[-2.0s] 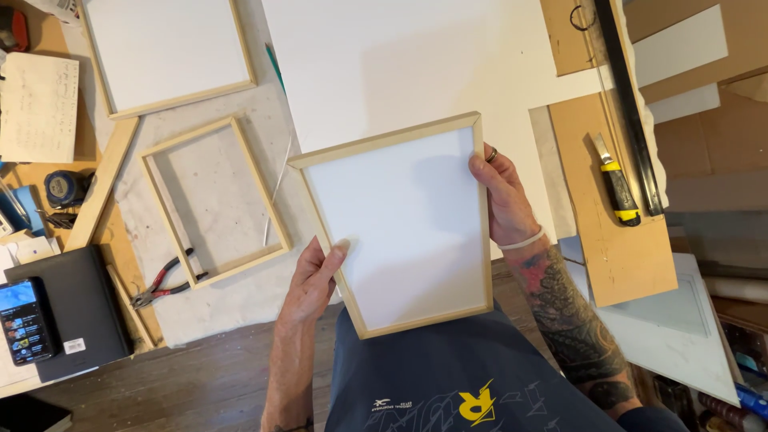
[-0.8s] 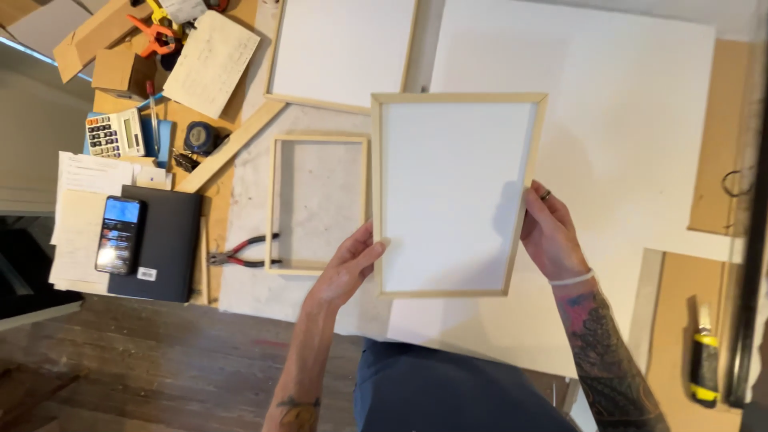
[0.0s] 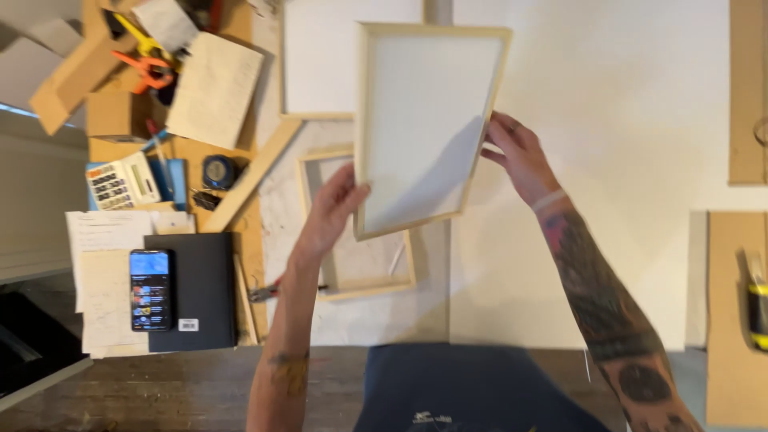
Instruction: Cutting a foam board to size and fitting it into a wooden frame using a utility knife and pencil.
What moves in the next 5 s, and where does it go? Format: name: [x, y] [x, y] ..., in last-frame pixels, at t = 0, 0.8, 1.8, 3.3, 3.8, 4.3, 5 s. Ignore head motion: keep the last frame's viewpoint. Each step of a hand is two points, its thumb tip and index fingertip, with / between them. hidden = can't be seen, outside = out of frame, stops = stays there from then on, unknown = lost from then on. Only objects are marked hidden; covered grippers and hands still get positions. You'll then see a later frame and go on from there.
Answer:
wooden frame with white board insert: [422, 127] [356, 43] [349, 39] hidden hidden hidden hidden
empty wooden frame: [358, 223] [358, 223] [360, 208] [639, 268] [647, 263] stops
left hand: [365, 189]/[364, 164] [336, 97]/[348, 86] [318, 218]/[301, 199] [598, 272]/[590, 253] [602, 268]/[592, 253] [605, 271]/[594, 255] [607, 345]/[616, 302]
right hand: [495, 116]/[484, 112] [423, 89]/[430, 62] [415, 256]/[419, 229] [682, 321]/[688, 295] [698, 316]/[703, 296] [693, 319]/[700, 299] [688, 316]/[699, 292]

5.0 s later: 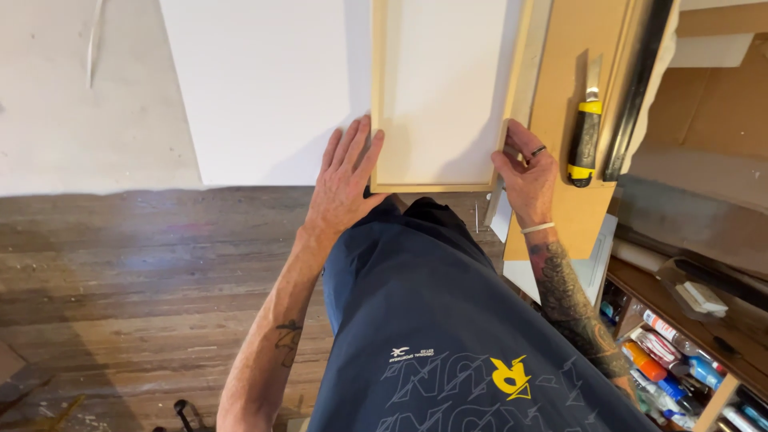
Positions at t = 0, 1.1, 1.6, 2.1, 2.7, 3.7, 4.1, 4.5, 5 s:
left hand: [392, 191]/[386, 132] [384, 189]/[386, 135] [385, 190]/[387, 136] [392, 187]/[388, 134] [393, 174]/[389, 131] [391, 173]/[389, 128] [388, 173]/[388, 129] [388, 176]/[387, 131] [310, 157]/[276, 106]
right hand: [492, 156]/[512, 124] [488, 163]/[509, 133] [489, 163]/[508, 134] [499, 166]/[511, 136] [499, 163]/[511, 137] [488, 188]/[506, 159] [486, 187]/[504, 162] [484, 187]/[505, 160] [481, 181]/[505, 148]

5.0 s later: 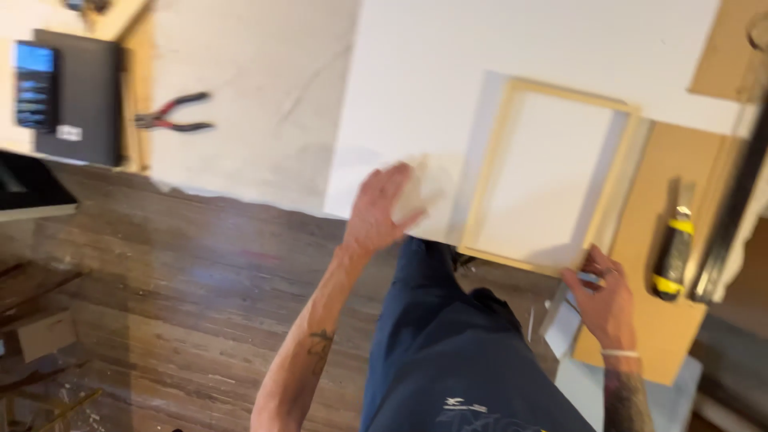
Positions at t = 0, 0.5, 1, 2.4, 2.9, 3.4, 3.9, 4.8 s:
green pencil: hidden outside outside [565, 222] [624, 282] [595, 298] stops
left hand: [422, 212]/[409, 167] outside outside [466, 141]/[491, 106] [482, 132]/[497, 94] [519, 116]/[524, 69] [522, 117]/[524, 81] [521, 130]/[527, 82]
right hand: [566, 273]/[593, 249] [550, 281]/[563, 261] [492, 269]/[507, 250] [541, 218]/[548, 215] [593, 266]/[602, 257] [573, 277]/[588, 272] stops

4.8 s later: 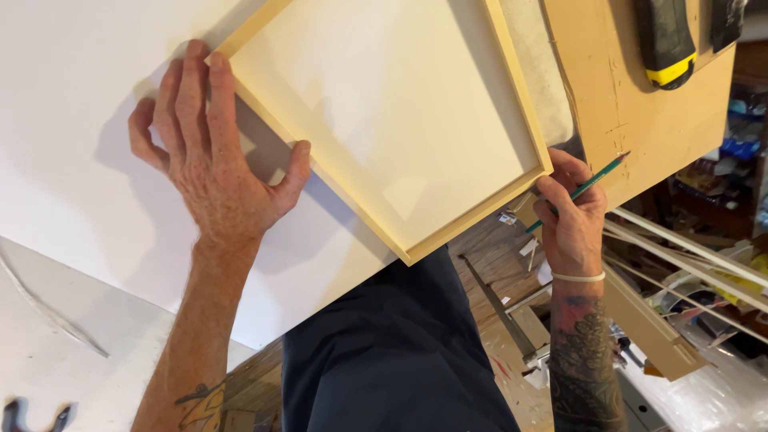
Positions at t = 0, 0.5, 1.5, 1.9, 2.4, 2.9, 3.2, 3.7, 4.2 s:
left hand: [305, 137]/[220, 60] [307, 138]/[209, 69] [300, 151]/[213, 70] [302, 155]/[226, 74] [255, 114]/[233, 66] [267, 125]/[230, 49] [264, 125]/[226, 51] [295, 151]/[223, 46] [299, 147]/[222, 42]

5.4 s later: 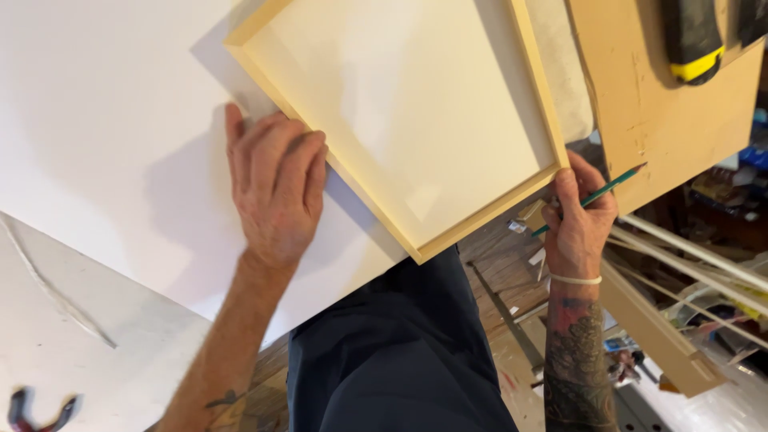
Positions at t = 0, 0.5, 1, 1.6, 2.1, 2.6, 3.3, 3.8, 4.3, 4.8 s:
empty wooden frame: [408, 102] [419, 99] [432, 110] [421, 136] [440, 104] stops
green pencil: [592, 198] [601, 188] [609, 170] [549, 192] [502, 208] [460, 221] [446, 221] [375, 97] [346, 90] [354, 84]
left hand: [328, 150]/[316, 133] [427, 248]/[388, 213] [446, 253]/[393, 209] [445, 254]/[392, 212] [445, 255]/[392, 213] [444, 250]/[392, 212] [441, 253]/[391, 215] stops
right hand: [564, 171]/[562, 156] [569, 169]/[568, 158] [574, 164]/[578, 152] [552, 212]/[544, 175] [482, 233]/[459, 224] [442, 236]/[440, 233] [429, 234]/[435, 234] [354, 96]/[341, 75] [331, 88]/[314, 66] [338, 79]/[313, 60]

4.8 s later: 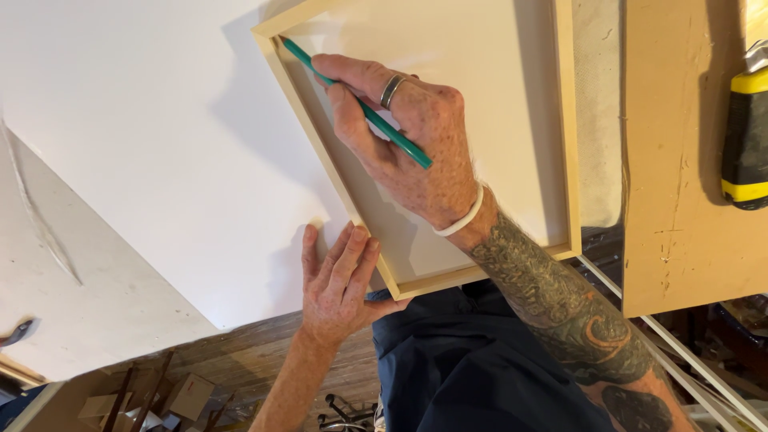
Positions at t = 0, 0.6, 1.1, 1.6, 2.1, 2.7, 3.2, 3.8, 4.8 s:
empty wooden frame: [434, 132] [434, 132] [434, 132] [434, 132] [434, 132] [434, 132] [434, 132] [443, 155] [5, 210]
green pencil: [355, 102] [392, 109] [492, 60] [494, 54] [498, 58] [494, 53] [556, 152] [636, 178] [64, 354]
left hand: [413, 302]/[375, 242] [415, 303]/[376, 243] [427, 296]/[383, 240] [427, 289]/[381, 239] [426, 291]/[381, 239] [426, 291]/[381, 239] [424, 293]/[379, 238] [428, 327]/[379, 268] [5, 289]/outside
right hand: [337, 93]/[320, 65] [368, 98]/[354, 70] [496, 85]/outside [479, 62]/outside [484, 63]/outside [473, 58]/outside [524, 168]/[501, 141] [569, 190]/[592, 160] [104, 398]/[58, 372]

